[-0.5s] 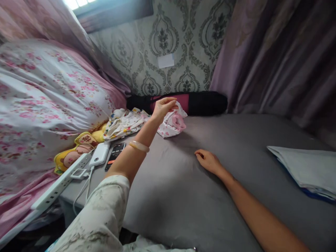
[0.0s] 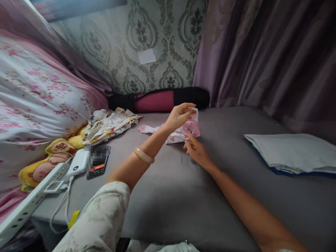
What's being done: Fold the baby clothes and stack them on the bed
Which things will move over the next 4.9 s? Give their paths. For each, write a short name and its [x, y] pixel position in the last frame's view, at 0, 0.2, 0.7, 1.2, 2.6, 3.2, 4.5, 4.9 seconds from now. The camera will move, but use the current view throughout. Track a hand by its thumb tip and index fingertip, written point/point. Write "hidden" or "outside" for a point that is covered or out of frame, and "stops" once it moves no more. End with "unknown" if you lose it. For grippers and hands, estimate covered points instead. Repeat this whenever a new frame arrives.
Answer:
pink and white baby shirt: [181, 131] [185, 132] [182, 126] [199, 136] [176, 133] [180, 127] [184, 124] [177, 112]
left hand: [193, 111]/[197, 106] [196, 117]/[200, 107] [174, 109]/[174, 102] [184, 121]/[180, 123] [160, 98]/[158, 101] [159, 98]/[157, 100] [157, 91]/[156, 93] [136, 76]/[138, 77]
right hand: [185, 141]/[183, 136] [187, 142]/[183, 137] [202, 129]/[201, 131] [225, 120]/[230, 115] [224, 97]/[219, 101] [223, 98]/[225, 98] [226, 76]/[226, 78] [255, 69]/[244, 65]

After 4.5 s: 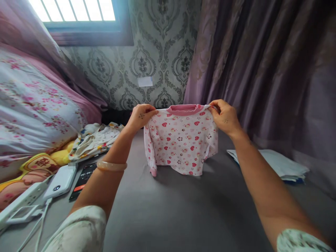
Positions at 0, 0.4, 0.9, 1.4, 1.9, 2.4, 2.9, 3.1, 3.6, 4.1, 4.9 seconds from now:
pink and white baby shirt: [181, 139] [183, 131] [171, 170] [169, 173] [168, 166] [168, 165] [168, 165] [168, 165] [172, 165] [169, 161] [170, 159]
left hand: [157, 112]/[156, 113] [147, 102]/[147, 103] [152, 127]/[152, 128] [156, 142]/[156, 143] [155, 139]/[156, 139] [166, 144]/[168, 144] [166, 144]/[164, 140] [166, 144]/[164, 139] [175, 145]/[179, 141] [187, 145]/[188, 143] [192, 149]/[191, 144]
right hand: [208, 106]/[208, 107] [224, 107]/[218, 103] [194, 125]/[194, 125] [185, 143]/[184, 143] [182, 139]/[182, 140] [174, 144]/[174, 142] [171, 145]/[172, 140] [174, 142]/[175, 137] [210, 160]/[214, 166] [213, 162]/[212, 157] [223, 146]/[220, 148]

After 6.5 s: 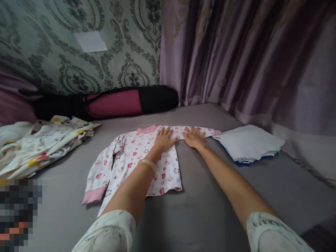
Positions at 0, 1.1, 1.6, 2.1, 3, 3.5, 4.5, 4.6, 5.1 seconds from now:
left hand: [177, 138]/[173, 130] [118, 184]/[123, 170] [98, 197]/[105, 188] [40, 163]/[48, 159] [54, 149]/[57, 148] [105, 144]/[109, 137] [107, 140]/[104, 136] [103, 140]/[100, 136] [103, 176]/[102, 178]
right hand: [185, 132]/[188, 128] [177, 133]/[179, 129] [124, 142]/[120, 139] [121, 140]/[119, 137] [109, 145]/[116, 137] [116, 140]/[117, 134] [163, 141]/[162, 134] [163, 140]/[162, 134] [176, 162]/[175, 153]

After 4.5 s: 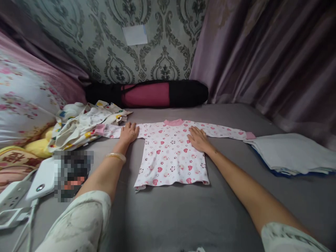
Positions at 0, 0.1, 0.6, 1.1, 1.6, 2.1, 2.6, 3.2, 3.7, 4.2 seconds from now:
left hand: [138, 127]/[135, 123] [136, 127]/[133, 123] [137, 157]/[135, 159] [148, 185]/[147, 167] [135, 180]/[144, 167] [135, 176]/[141, 170] [131, 181]/[137, 177] [135, 166]/[143, 164] [164, 156]/[160, 146] [164, 161]/[160, 149]
right hand: [189, 136]/[188, 129] [189, 135]/[188, 129] [204, 158]/[202, 150] [202, 180]/[199, 165] [212, 174]/[203, 169] [211, 177]/[202, 172] [215, 179]/[207, 181] [205, 169]/[197, 171] [176, 161]/[177, 149] [187, 159]/[187, 146]

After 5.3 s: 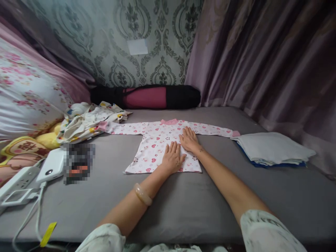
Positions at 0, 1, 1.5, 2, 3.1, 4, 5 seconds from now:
left hand: [186, 154]/[180, 144] [177, 149]/[168, 142] [176, 149]/[166, 141] [169, 149]/[163, 140] [162, 138]/[158, 130] [166, 144]/[164, 136] [183, 147]/[182, 145]
right hand: [181, 135]/[184, 128] [174, 124]/[178, 120] [168, 124]/[170, 119] [159, 126]/[160, 121] [148, 137]/[146, 128] [173, 157]/[173, 147] [225, 126]/[227, 125]

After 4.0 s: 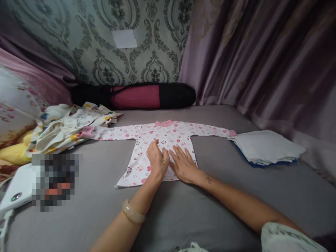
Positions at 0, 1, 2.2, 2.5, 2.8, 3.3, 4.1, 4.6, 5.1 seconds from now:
left hand: [163, 150]/[160, 141] [181, 152]/[180, 149] [194, 134]/[188, 123] [195, 135]/[188, 123] [179, 124]/[175, 121] [162, 125]/[154, 123] [151, 125]/[150, 121] [151, 129]/[149, 125] [150, 130]/[150, 126]
right hand: [171, 164]/[170, 152] [222, 126]/[223, 125] [217, 108]/[219, 108] [200, 106]/[201, 108] [188, 112]/[189, 113] [189, 112]/[180, 116] [195, 115]/[189, 117] [178, 130]/[180, 123] [178, 130]/[180, 124]

